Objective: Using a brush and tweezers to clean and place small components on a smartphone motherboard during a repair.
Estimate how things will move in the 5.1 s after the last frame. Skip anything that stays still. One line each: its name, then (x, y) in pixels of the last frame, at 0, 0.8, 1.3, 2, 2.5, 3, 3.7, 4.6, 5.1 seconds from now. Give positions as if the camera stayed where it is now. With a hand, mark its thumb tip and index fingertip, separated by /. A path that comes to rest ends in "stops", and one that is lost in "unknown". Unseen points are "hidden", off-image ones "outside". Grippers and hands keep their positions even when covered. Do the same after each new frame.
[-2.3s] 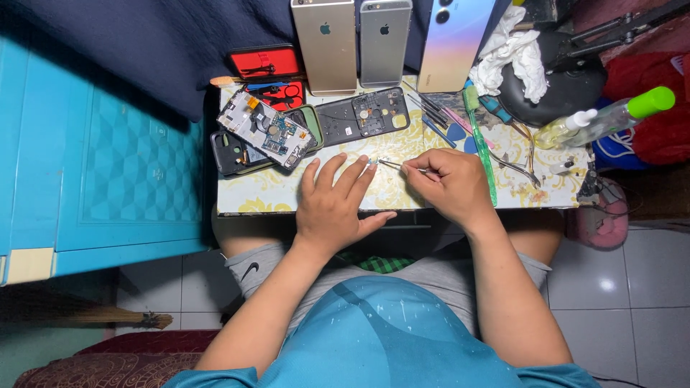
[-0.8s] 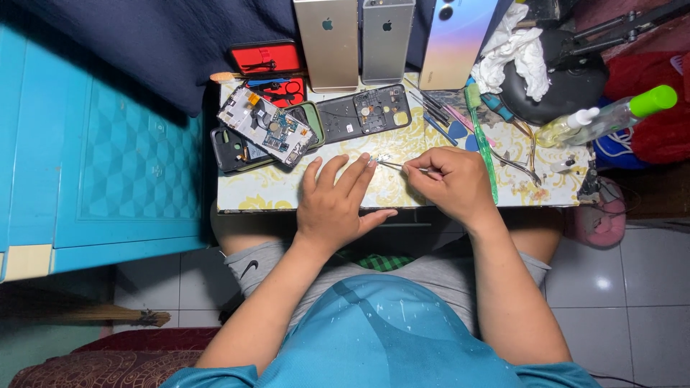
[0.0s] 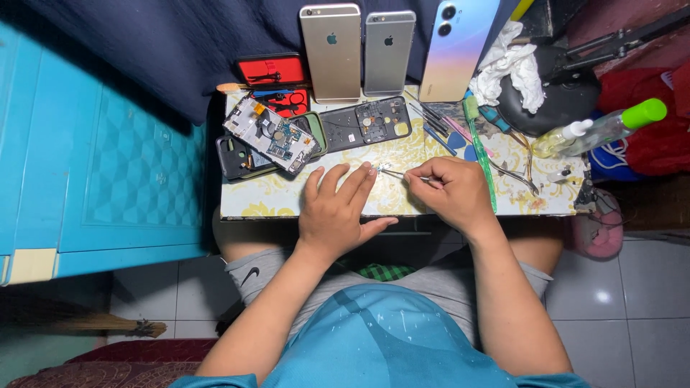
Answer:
left hand: (397, 220)/(374, 172) (397, 220)/(376, 172) (397, 219)/(375, 173) (397, 220)/(375, 174) (397, 220)/(375, 174) (398, 220)/(375, 174) (398, 219)/(375, 173) (398, 220)/(375, 172) (391, 232)/(389, 195)

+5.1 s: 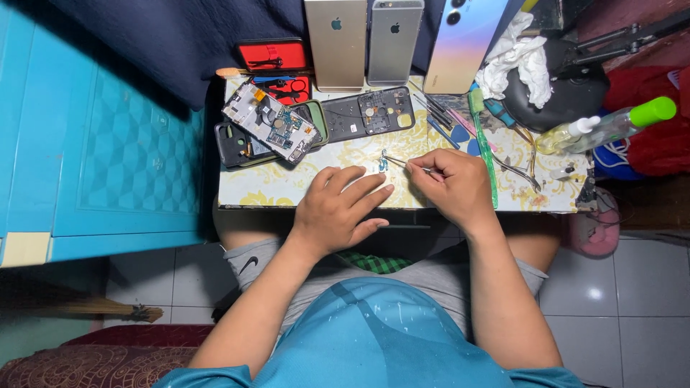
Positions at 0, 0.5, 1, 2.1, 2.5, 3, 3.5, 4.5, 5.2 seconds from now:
metal tweezers: (408, 164) (410, 165) (413, 167) (410, 172) (410, 172) (409, 170) (408, 171) (392, 164) (391, 164)
left hand: (390, 224)/(390, 187) (388, 225)/(392, 187) (411, 232)/(395, 178) (403, 212)/(396, 176) stops

